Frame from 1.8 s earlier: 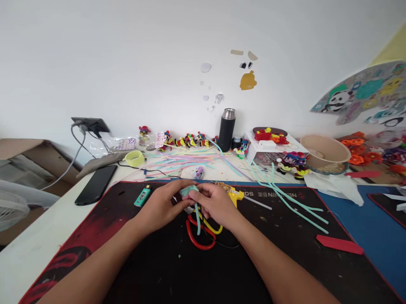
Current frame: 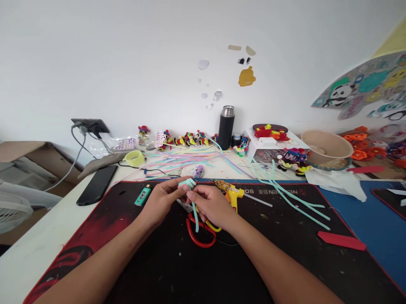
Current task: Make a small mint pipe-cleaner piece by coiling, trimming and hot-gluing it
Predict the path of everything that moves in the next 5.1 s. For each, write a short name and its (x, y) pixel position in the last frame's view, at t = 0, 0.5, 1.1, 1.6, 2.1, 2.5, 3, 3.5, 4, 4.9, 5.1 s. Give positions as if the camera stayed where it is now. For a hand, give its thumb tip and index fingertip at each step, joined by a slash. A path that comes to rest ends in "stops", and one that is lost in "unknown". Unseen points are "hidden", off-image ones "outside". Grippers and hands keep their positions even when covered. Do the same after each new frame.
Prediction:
left hand: (191, 186)/(193, 179) (185, 181)/(186, 173) (193, 188)/(195, 181) (191, 189)/(196, 183) (189, 191)/(193, 183) (188, 189)/(190, 184) (185, 186)/(185, 181) (188, 189)/(188, 182) stops
right hand: (184, 192)/(189, 204) (190, 184)/(191, 195) (191, 183)/(196, 193) (191, 183)/(195, 194) (189, 183)/(195, 194) (190, 182)/(194, 194) (192, 181)/(193, 192) (191, 182)/(195, 189) stops

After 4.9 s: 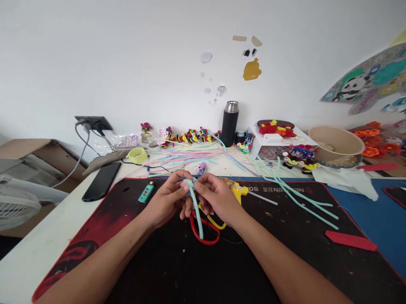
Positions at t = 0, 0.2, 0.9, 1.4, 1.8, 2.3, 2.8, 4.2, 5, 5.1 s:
left hand: (190, 184)/(190, 181) (191, 184)/(190, 182) (192, 184)/(191, 179) (195, 185)/(191, 183) (195, 186)/(192, 181) (195, 189)/(191, 183) (193, 190)/(189, 182) (193, 192)/(191, 181) (192, 190)/(190, 184) (191, 188)/(189, 183)
right hand: (193, 181)/(198, 188) (192, 181)/(198, 187) (193, 182)/(198, 188) (191, 185)/(196, 191) stops

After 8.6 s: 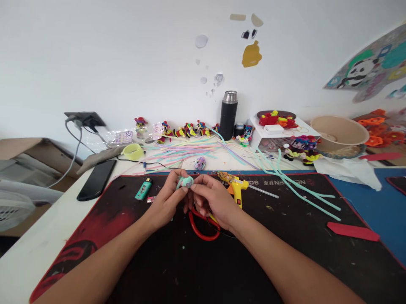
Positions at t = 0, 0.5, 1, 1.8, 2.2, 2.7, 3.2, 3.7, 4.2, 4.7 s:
right hand: (189, 186)/(195, 188) (191, 185)/(195, 189) (190, 188)/(197, 190) (187, 186)/(195, 191) (190, 181)/(195, 189) (191, 178)/(194, 182) stops

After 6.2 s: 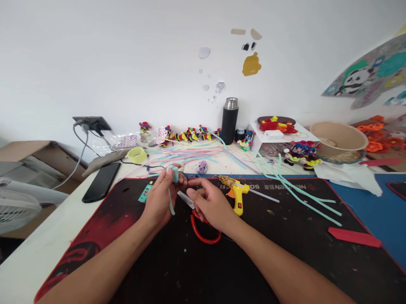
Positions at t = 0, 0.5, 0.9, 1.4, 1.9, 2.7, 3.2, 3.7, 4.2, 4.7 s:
coiled mint pipe-cleaner piece: (174, 175) (188, 179) (186, 179) (188, 181) (186, 179) (182, 177) (184, 179) (188, 181) (189, 185) (191, 187)
left hand: (175, 167)/(179, 167) (189, 174)/(193, 172) (186, 173)/(191, 174) (189, 175)/(193, 178) (192, 190)/(189, 184) (185, 182)/(183, 184) (185, 185)/(188, 183) (189, 189)/(198, 182) (190, 193)/(199, 185) (192, 194)/(201, 186)
right hand: (185, 189)/(185, 188) (174, 207)/(185, 213) (182, 202)/(187, 208) (189, 193)/(194, 200) (193, 187)/(198, 195) (193, 189)/(197, 195) (196, 186)/(201, 192) (196, 184)/(202, 191) (192, 183)/(200, 192) (191, 185)/(198, 192)

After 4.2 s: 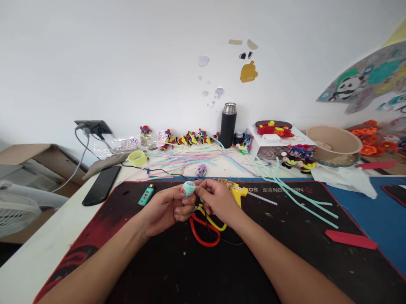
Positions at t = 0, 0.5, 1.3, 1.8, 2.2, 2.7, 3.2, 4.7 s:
left hand: (190, 195)/(199, 188) (191, 197)/(200, 188) (194, 198)/(196, 198) (197, 191)/(200, 181) (197, 193)/(197, 190) (187, 180)/(184, 190) (183, 177)/(181, 189) (194, 185)/(193, 197)
right hand: (192, 186)/(199, 195) (190, 188)/(197, 195) (194, 189)/(191, 191) (192, 192)/(193, 197) (192, 195)/(192, 200) (191, 194)/(192, 200) (189, 198)/(192, 204) (188, 197)/(191, 189)

